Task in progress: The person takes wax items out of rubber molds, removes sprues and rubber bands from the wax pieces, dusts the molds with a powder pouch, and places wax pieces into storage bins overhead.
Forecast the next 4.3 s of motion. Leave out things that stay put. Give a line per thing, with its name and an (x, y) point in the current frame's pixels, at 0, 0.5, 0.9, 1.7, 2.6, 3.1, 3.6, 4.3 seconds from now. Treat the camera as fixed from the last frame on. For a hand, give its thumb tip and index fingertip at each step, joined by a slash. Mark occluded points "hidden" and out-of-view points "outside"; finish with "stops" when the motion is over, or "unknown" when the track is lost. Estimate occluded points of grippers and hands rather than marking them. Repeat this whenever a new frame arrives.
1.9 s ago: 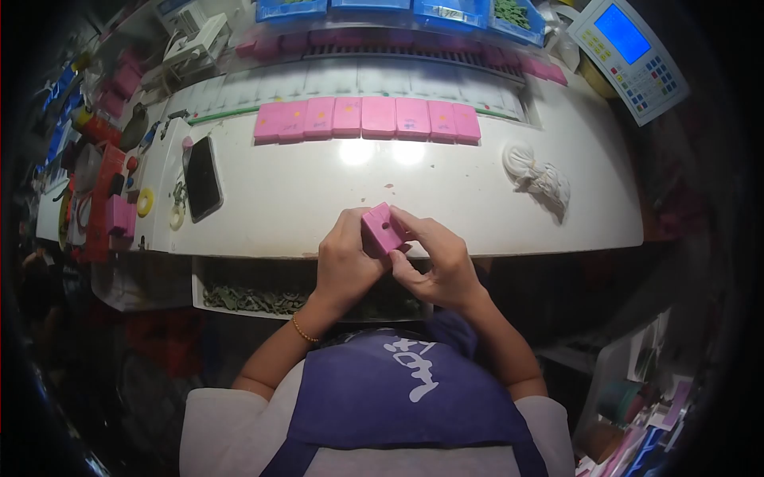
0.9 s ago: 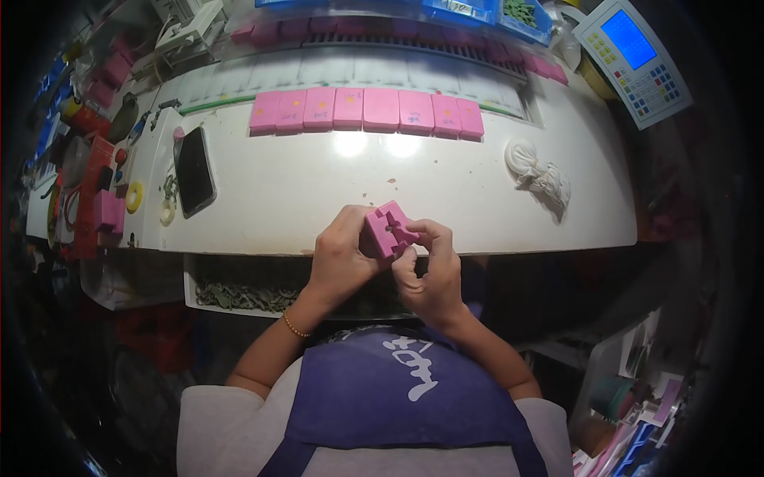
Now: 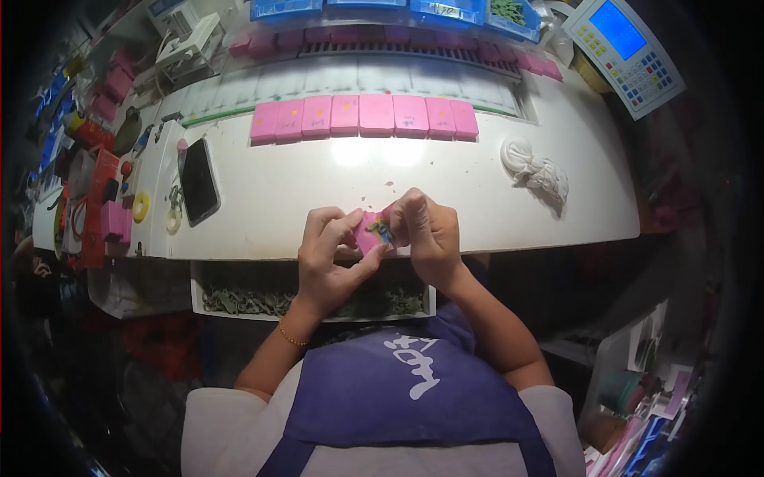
pink rubber mold: (374, 233) (395, 224) (402, 222) (398, 225) (404, 221) (402, 229) (404, 225) (402, 219)
blue, yellow and pink mold core: (382, 231) (409, 226) (415, 225) (432, 232) (423, 152) stops
green wax ring piece: hidden (401, 218) (407, 216) (418, 224) (411, 147) stops
white cloth powder pouch: (534, 172) (534, 172) (534, 172) (534, 172) (534, 172) (534, 172) (524, 169) (502, 208)
left hand: (377, 245)/(360, 211) (383, 223)/(381, 192) (397, 218)/(396, 188) (395, 216)/(400, 190) (388, 227)/(381, 216) (407, 270)/(408, 172) (407, 270)/(397, 161) (383, 249)/(410, 190)
right hand: (410, 197)/(393, 226) (407, 259)/(404, 193) (418, 254)/(413, 199) (423, 259)/(434, 209) (418, 212)/(414, 183) (422, 179)/(416, 173) (533, 206)/(528, 157) (508, 234)/(494, 185)

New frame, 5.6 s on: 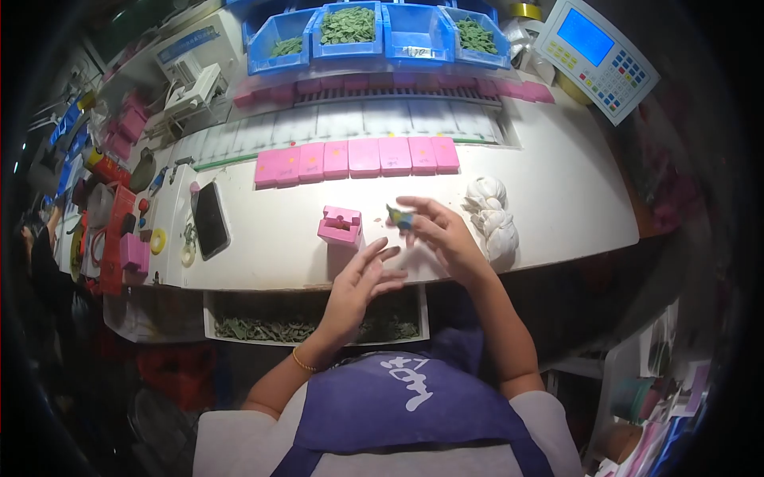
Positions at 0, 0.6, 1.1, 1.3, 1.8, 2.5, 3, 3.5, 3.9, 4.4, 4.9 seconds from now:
blue, yellow and pink mold core: (403, 219) (410, 253) (401, 234) (401, 235) (404, 240) (397, 239) (402, 243) (403, 255) (397, 225) stops
small blue mold insert: hidden hidden hidden hidden hidden hidden hidden (412, 207) (419, 213) (422, 235) (415, 243)
green wax ring piece: (394, 216) (416, 259) (406, 243) (406, 243) (403, 236) (398, 229) (403, 227) (415, 202) (417, 208) (419, 236) (412, 242)
left hand: (373, 254)/(385, 242) (408, 268)/(425, 268) (404, 252)/(415, 262) (405, 254)/(414, 263) (409, 260)/(407, 267) (386, 248)/(399, 268) (389, 256)/(408, 273) (402, 271)/(412, 277) (392, 239)/(409, 244) (398, 238)/(409, 244) (392, 236)/(407, 237)
right hand: (409, 222)/(398, 200) (423, 230)/(414, 204) (421, 256)/(418, 242) (422, 255)/(421, 241) (418, 251)/(420, 241) (410, 246)/(413, 237) (410, 244)/(419, 237) (425, 212)/(427, 213) (438, 211)/(428, 212) (436, 227)/(423, 238) (431, 232)/(421, 244)

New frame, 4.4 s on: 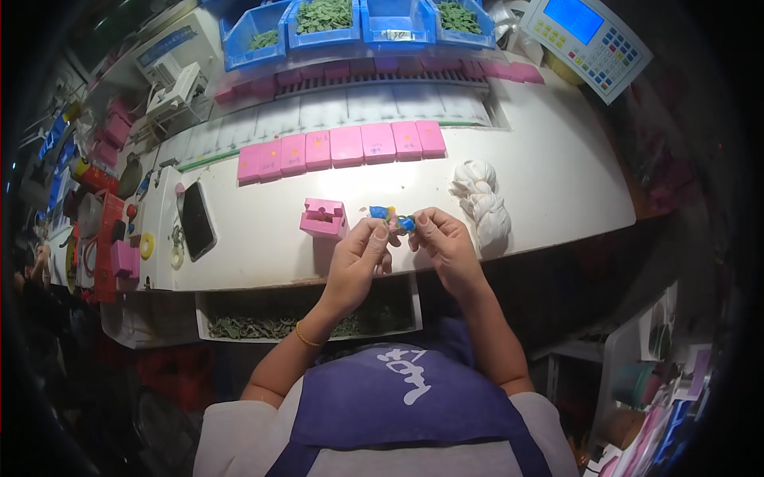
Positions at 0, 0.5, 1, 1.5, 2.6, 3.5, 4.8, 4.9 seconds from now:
blue, yellow and pink mold core: (381, 213) (381, 213) (381, 213) (381, 213) (377, 214) (371, 263) (393, 263) (394, 263)
small blue mold insert: (407, 223) (401, 232) (389, 232) (393, 235) (369, 265) (367, 266) hidden hidden
green wax ring piece: (402, 225) (396, 232) (397, 235) (401, 236) (416, 196) stops
left hand: (382, 227)/(395, 233) (376, 226)/(392, 226) (373, 233)/(393, 235) (395, 246)/(392, 219) (359, 262)/(374, 245) (358, 272)/(331, 212) (409, 299)/(398, 234) (412, 298)/(395, 232)
right hand: (421, 214)/(408, 227) (416, 220)/(407, 232) (410, 227)/(405, 232) (410, 235)/(406, 231) (385, 221)/(393, 203) (393, 269)/(385, 242) (408, 254)/(423, 197) (407, 256)/(419, 200)

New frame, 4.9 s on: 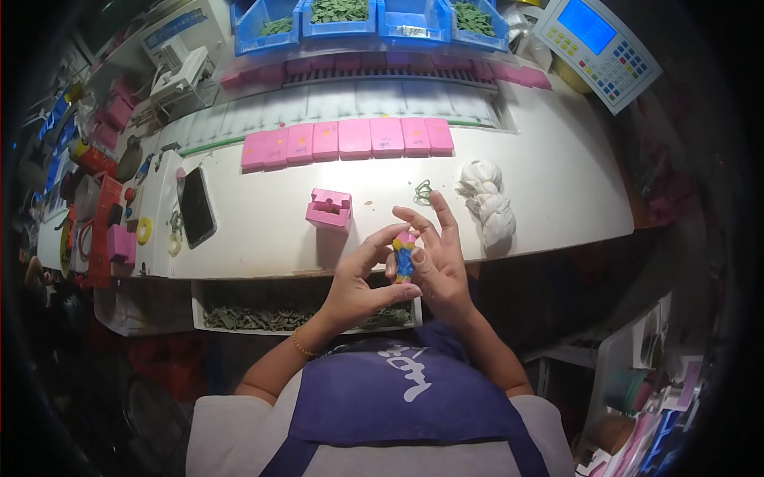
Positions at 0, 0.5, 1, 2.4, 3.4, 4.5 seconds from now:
pink rubber mold: (330, 210) (330, 210) (330, 210) (333, 216) (318, 236) (351, 265)
blue, yellow and pink mold core: (405, 258) (394, 240) (407, 237) (356, 191) (331, 241) hidden
white cloth powder pouch: (488, 203) (487, 198) (440, 283) (496, 192) stops
left hand: (418, 294)/(404, 227) (409, 255)/(388, 215) (423, 265)/(400, 208) (327, 212)/(326, 186) (320, 226)/(327, 207) (349, 302)/(378, 270)
right hand: (417, 251)/(429, 196) (484, 217)/(484, 175) (463, 280)/(428, 238) (350, 224)/(357, 155) (345, 260)/(334, 201) (375, 290)/(367, 242)

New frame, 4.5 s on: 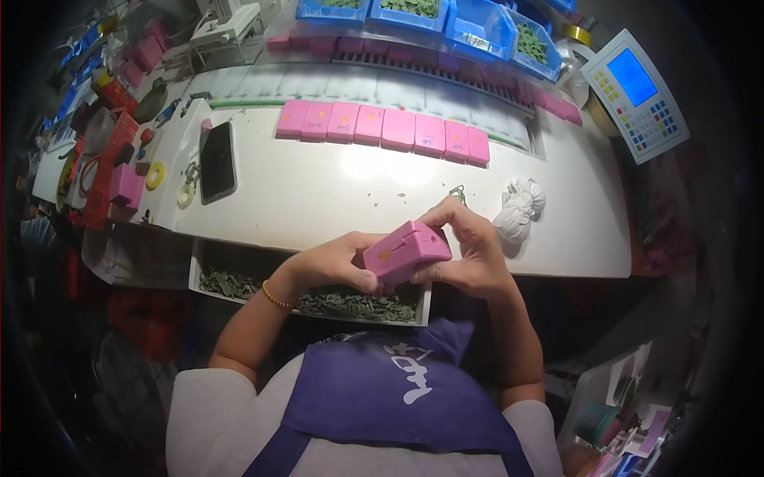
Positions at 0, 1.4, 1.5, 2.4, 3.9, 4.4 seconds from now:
pink rubber mold: (406, 253) (322, 196) (320, 187) (263, 54) stops
green wax ring piece: (457, 194) (456, 203) (459, 202) (467, 201) (467, 221) (472, 218)
left hand: (384, 290)/(409, 263) (321, 219)/(295, 195) (319, 209)/(294, 188) (401, 204)/(404, 203) (425, 261)/(423, 249) (434, 243)/(437, 224)
right hand: (410, 282)/(412, 233) (462, 207)/(467, 204) (466, 208)/(468, 207) (466, 209)/(448, 204) (473, 229)/(457, 235) (474, 221)/(460, 232)

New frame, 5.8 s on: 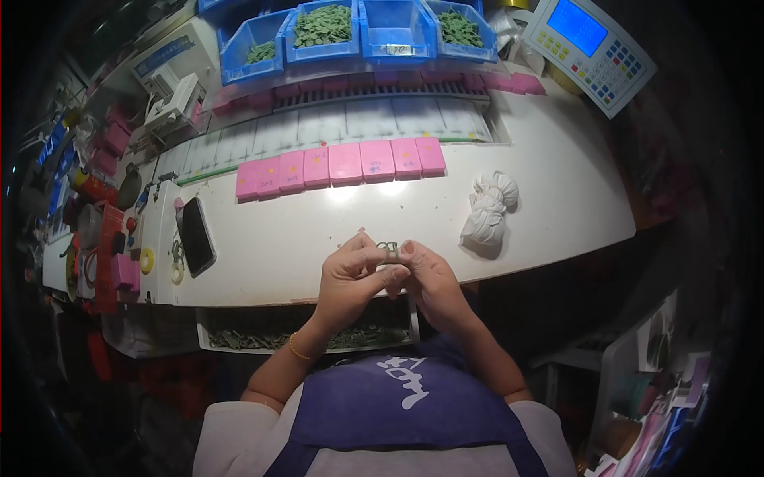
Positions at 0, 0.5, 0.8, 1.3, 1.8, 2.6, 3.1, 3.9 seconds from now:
green wax ring piece: (389, 253) (388, 251) (390, 255) (390, 252) (450, 118) hidden hidden hidden
white cloth powder pouch: (489, 210) (489, 210) (489, 210) (489, 210) (489, 210) (489, 210) (499, 183) (521, 196)
pink rubber mold: (431, 156) (431, 156) (431, 156) (431, 156) (431, 156) (431, 156) (431, 156) (399, 236)
left hand: (402, 272)/(404, 254) (397, 272)/(404, 250) (395, 282)/(397, 265) (390, 261)/(380, 258) (368, 274)/(364, 270) (358, 271)/(362, 261) (365, 290)/(373, 280) (400, 268)/(380, 211)
right hand: (410, 244)/(388, 260) (408, 246)/(396, 262) (406, 246)/(402, 267) (402, 253)/(407, 260) (466, 111)/(468, 121) outside (472, 223)/(468, 192) (426, 215)/(395, 216)

